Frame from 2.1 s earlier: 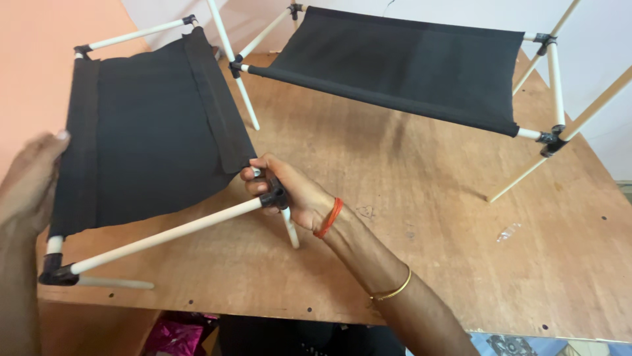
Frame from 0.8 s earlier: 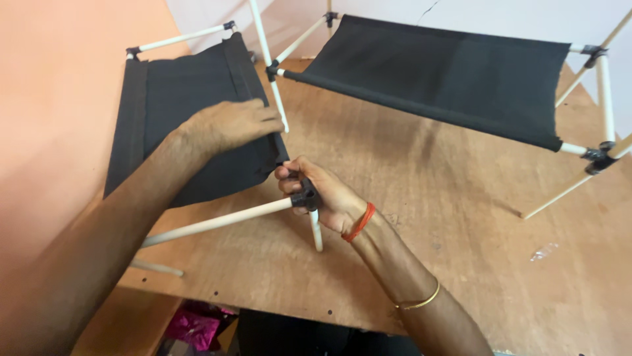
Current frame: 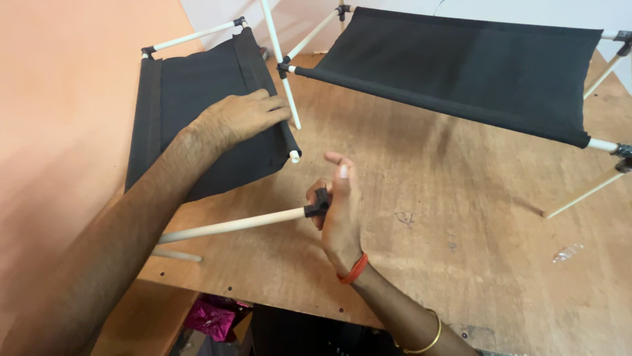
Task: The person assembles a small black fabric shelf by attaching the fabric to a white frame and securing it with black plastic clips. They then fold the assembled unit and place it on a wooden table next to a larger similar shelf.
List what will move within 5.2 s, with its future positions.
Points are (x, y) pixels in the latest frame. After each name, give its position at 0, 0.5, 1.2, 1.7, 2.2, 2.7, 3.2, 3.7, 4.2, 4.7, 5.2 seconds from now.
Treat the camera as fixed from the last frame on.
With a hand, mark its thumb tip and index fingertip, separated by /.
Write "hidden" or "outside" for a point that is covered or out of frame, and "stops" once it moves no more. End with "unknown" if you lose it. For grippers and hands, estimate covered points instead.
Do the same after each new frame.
single-tier black fabric shelf with white frame: (205, 104) (214, 102) (212, 103) (212, 115) (214, 116) (220, 117) (215, 114) (220, 110) (225, 108) (224, 122) (225, 124)
left hand: (257, 123)/(288, 113) (268, 128)/(291, 119) (271, 128)/(294, 121) (282, 168)/(308, 146) (291, 173)/(303, 151) (281, 159)/(298, 146) (288, 163)/(302, 149) (292, 168)/(303, 149) (224, 160)/(235, 121) (131, 196)/(154, 216) (153, 194)/(166, 212)
right hand: (347, 168)/(321, 159) (317, 150)/(295, 153) (317, 149)/(288, 173) (313, 151)/(299, 182) (317, 156)/(298, 187) (318, 164)/(305, 147) (317, 161)/(298, 145) (312, 159)/(298, 150) (314, 162)/(293, 173) (311, 160)/(294, 173) (306, 161)/(290, 179)

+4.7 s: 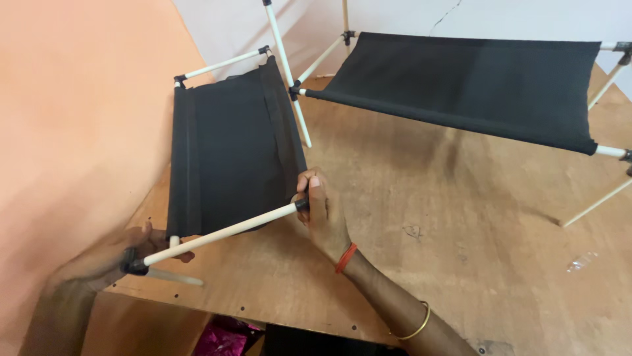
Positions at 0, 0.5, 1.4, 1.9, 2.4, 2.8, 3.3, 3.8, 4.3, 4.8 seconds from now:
left hand: (147, 221)/(168, 240) (167, 218)/(180, 235) (129, 211)/(133, 233) (123, 217)/(136, 235) (137, 222)/(126, 242) (132, 223)/(138, 215) (114, 222)/(133, 234) (87, 233)/(136, 248) (116, 251)/(146, 242) (121, 241)/(140, 251)
right hand: (317, 177)/(301, 191) (311, 179)/(298, 197) (310, 177)/(299, 196) (309, 180)/(298, 199) (309, 182)/(298, 201) (310, 182)/(299, 200) (310, 182)/(298, 199) (310, 181)/(299, 199) (311, 178)/(299, 196) (310, 173)/(287, 186)

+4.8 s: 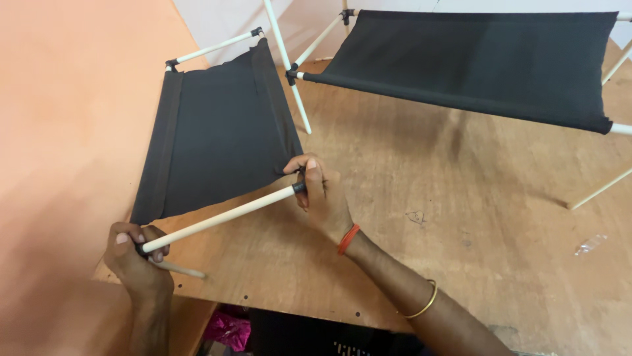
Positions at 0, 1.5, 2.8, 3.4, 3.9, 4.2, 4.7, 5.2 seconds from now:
single-tier black fabric shelf with white frame: (217, 131) (212, 131) (227, 115) (220, 118) (224, 112) (225, 111) (234, 116) (343, 52)
two-tier black fabric rack with white frame: (472, 63) (564, 72) (590, 42) stops
left hand: (119, 232)/(139, 241) (115, 239)/(138, 246) (164, 209)/(178, 218) (150, 220)/(160, 229) (147, 217)/(160, 226) (146, 218)/(159, 226) (154, 242)/(166, 248) (250, 122)/(260, 132)
right hand: (311, 157)/(288, 171) (474, 103)/(466, 52) (327, 146)/(307, 124) (301, 162)/(288, 135) (320, 129)/(306, 142) (332, 121)/(316, 154) (358, 136)/(336, 178) (442, 81)/(410, 113)

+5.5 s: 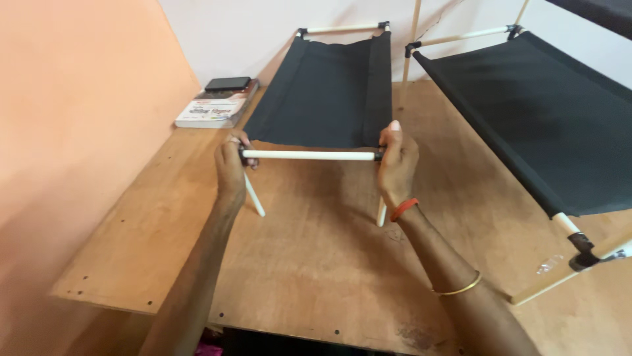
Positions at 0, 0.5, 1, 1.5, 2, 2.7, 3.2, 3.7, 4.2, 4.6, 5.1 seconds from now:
left hand: (232, 140)/(246, 142) (232, 137)/(246, 142) (235, 134)/(252, 134) (233, 127)/(251, 126) (230, 127)/(242, 115) (238, 111)/(249, 103) (233, 114)/(243, 110) (224, 133)/(239, 121) (234, 170)/(236, 156) (235, 174)/(248, 177) (239, 174)/(244, 163)
right hand: (398, 121)/(383, 148) (389, 128)/(382, 149) (385, 125)/(379, 148) (376, 124)/(388, 116) (377, 125)/(381, 113) (348, 113)/(359, 126) (349, 116)/(357, 130) (349, 119)/(356, 134) (355, 136)/(353, 146) (368, 176)/(372, 150) (373, 181)/(398, 154)

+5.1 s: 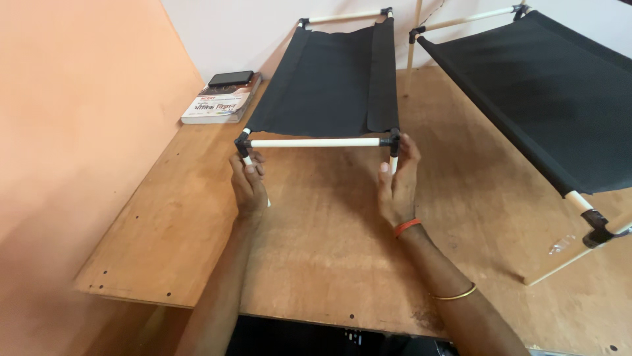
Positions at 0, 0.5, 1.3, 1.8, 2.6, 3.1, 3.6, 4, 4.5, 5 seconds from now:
single-tier black fabric shelf with white frame: (332, 77) (331, 75) (333, 80) (341, 75) (322, 77) (189, 46) (153, 4) outside outside outside
two-tier black fabric rack with white frame: (553, 87) (553, 87) (553, 87) (553, 87) (588, 91) (546, 84) (477, 86) stops
left hand: (249, 161)/(253, 151) (251, 162)/(249, 148) (255, 162)/(250, 152) (263, 149)/(243, 127) (192, 126)/(200, 126) (57, 157)/(72, 159) unknown
right hand: (383, 162)/(407, 133) (380, 172)/(394, 153) (402, 172)/(430, 151) (505, 135)/(521, 128) (529, 132)/(517, 119) (494, 138)/(478, 126) (500, 138)/(465, 142) (459, 155)/(428, 176) (312, 201)/(339, 118) (419, 150)/(395, 108)

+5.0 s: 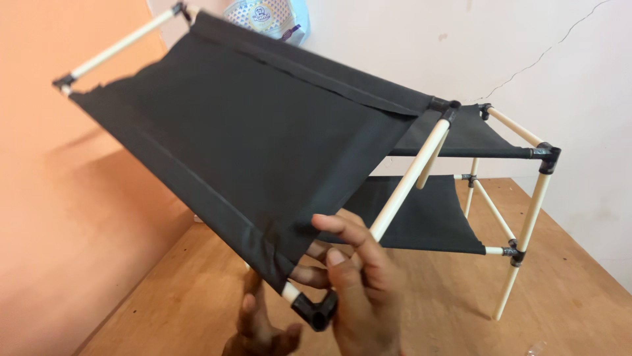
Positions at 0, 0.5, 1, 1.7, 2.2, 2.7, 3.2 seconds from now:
single-tier black fabric shelf with white frame: (247, 133) (234, 148) (227, 125) outside outside (275, 35) (257, 38)
two-tier black fabric rack with white frame: (410, 208) (410, 208) (276, 245) (322, 211) (315, 215) stops
left hand: (287, 275)/(265, 251) (237, 232)/(239, 228) (180, 252)/(191, 244) (187, 261)/(190, 247) (180, 265)/(178, 253) (79, 156)/(83, 137) (71, 140)/(75, 140)
right hand: (337, 255)/(321, 225) (407, 294)/(389, 249) (450, 137)/(399, 75) outside outside outside outside

